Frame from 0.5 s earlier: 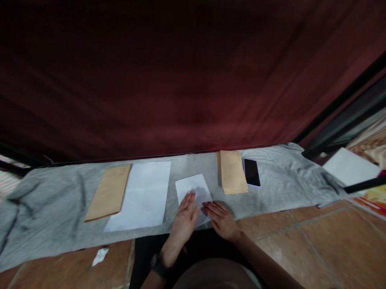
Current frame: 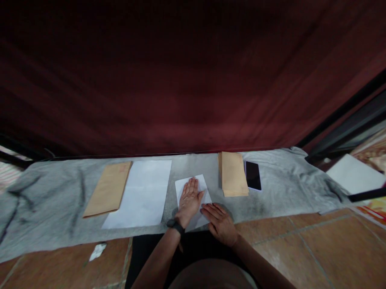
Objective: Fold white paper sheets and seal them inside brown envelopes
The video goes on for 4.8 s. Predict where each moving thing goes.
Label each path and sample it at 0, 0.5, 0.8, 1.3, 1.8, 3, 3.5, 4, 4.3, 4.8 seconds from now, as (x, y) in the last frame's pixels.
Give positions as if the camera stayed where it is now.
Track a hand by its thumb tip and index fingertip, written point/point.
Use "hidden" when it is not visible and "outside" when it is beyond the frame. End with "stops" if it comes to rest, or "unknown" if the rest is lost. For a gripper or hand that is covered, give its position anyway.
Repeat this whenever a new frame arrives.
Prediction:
folded white paper sheet: (195, 201) (194, 201) (194, 200) (194, 196) (194, 194) stops
left hand: (202, 193)/(198, 181) (193, 206)/(190, 193) (187, 228)/(193, 214) (180, 209)/(183, 211) (180, 201)/(180, 200) (180, 193)/(177, 193) (199, 209)/(196, 194) (191, 212)/(194, 195) (188, 211)/(187, 195) (189, 209)/(188, 193)
right hand: (211, 224)/(201, 212) (211, 224)/(201, 212) (212, 221)/(201, 215) (214, 207)/(211, 206) (212, 198)/(211, 190) (195, 199)/(196, 187) (200, 197)/(197, 187) (193, 213)/(193, 198) (199, 212)/(199, 197) (206, 212)/(207, 197)

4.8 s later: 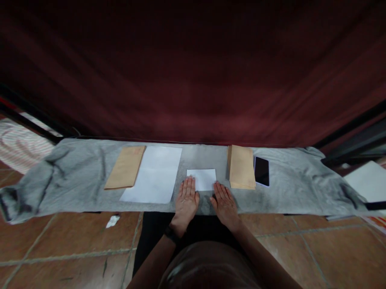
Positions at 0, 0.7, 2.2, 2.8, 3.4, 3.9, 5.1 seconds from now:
left hand: (196, 194)/(196, 180) (204, 198)/(206, 185) (196, 183)/(196, 171) (192, 181)/(188, 169) (203, 188)/(204, 177) (214, 189)/(216, 179) (212, 197)/(212, 183)
right hand: (212, 198)/(213, 185) (204, 194)/(203, 182) (201, 179)/(202, 171) (209, 181)/(213, 171) (211, 187)/(211, 178) (212, 200)/(210, 189) (214, 199)/(210, 189)

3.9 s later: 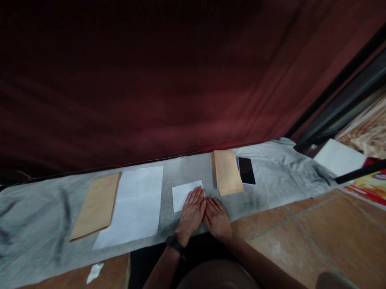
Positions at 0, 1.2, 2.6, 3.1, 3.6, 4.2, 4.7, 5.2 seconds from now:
left hand: (204, 203)/(205, 191) (203, 213)/(200, 197) (182, 208)/(177, 194) (182, 207)/(177, 193) (181, 207)/(175, 195) (180, 203)/(174, 192) (182, 200)/(174, 191) (178, 199)/(174, 183)
right hand: (204, 215)/(200, 204) (206, 215)/(200, 204) (188, 203)/(186, 192) (197, 193)/(198, 181) (199, 205)/(199, 191) (197, 209)/(198, 193) (194, 199)/(190, 200) (208, 201)/(207, 195)

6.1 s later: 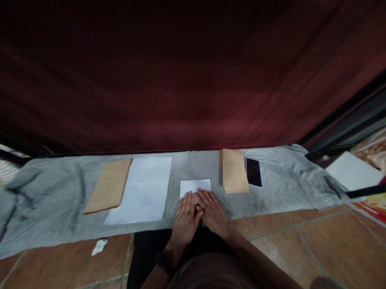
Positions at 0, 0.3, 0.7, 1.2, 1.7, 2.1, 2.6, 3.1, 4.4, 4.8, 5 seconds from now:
left hand: (200, 212)/(196, 195) (201, 215)/(192, 196) (196, 215)/(186, 198) (195, 208)/(192, 193) (194, 197)/(191, 184) (193, 197)/(190, 184) (193, 198)/(194, 184) (194, 197)/(192, 184) (196, 211)/(196, 195) (190, 214)/(189, 198) (187, 214)/(184, 199)
right hand: (200, 207)/(195, 195) (205, 211)/(203, 196) (209, 208)/(209, 194) (202, 203)/(198, 192) (203, 202)/(201, 190) (198, 195)/(197, 185) (196, 195)/(196, 184) (201, 196)/(205, 183) (203, 205)/(202, 191) (204, 213)/(205, 197) (208, 213)/(209, 197)

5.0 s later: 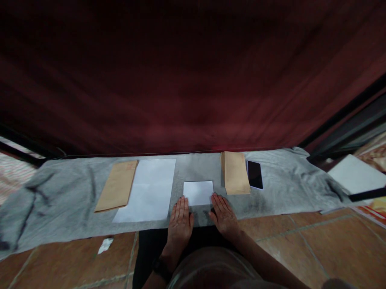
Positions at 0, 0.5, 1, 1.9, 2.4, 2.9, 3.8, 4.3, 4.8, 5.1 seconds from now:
left hand: (190, 214)/(187, 199) (189, 214)/(186, 199) (197, 199)/(197, 186) (196, 199)/(191, 185) (196, 198)/(191, 185) (193, 201)/(189, 188) (195, 212)/(190, 197) (201, 200)/(198, 187) (196, 199)/(192, 186) (196, 199)/(191, 186)
right hand: (211, 213)/(211, 198) (200, 197)/(198, 187) (202, 198)/(198, 187) (207, 199)/(212, 185) (199, 210)/(199, 196) (206, 209)/(209, 194) (209, 209)/(211, 194) (208, 209)/(211, 195) (202, 198)/(202, 187) (205, 195)/(207, 184)

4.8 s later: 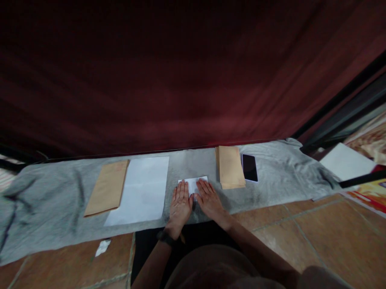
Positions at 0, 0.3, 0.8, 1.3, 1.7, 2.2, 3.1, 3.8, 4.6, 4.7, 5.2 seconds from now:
folded white paper sheet: (193, 189) (193, 189) (192, 190) (193, 188) (197, 181) (194, 194) (193, 191) stops
left hand: (191, 196)/(187, 184) (191, 196)/(186, 183) (181, 188)/(177, 181) (185, 185)/(181, 181) (193, 192)/(186, 184) (181, 191)/(173, 175) (202, 204)/(201, 190) (200, 204)/(199, 190) (198, 199)/(196, 185) (201, 197)/(200, 183) (195, 195)/(195, 182)
right hand: (197, 195)/(197, 184) (200, 192)/(201, 180) (200, 192)/(202, 180) (198, 199)/(193, 186) (203, 188)/(198, 186) (208, 192)/(207, 189) (209, 190)/(208, 187) (204, 211)/(204, 195) (206, 209)/(206, 194) (206, 209)/(205, 195) (200, 195)/(199, 185)

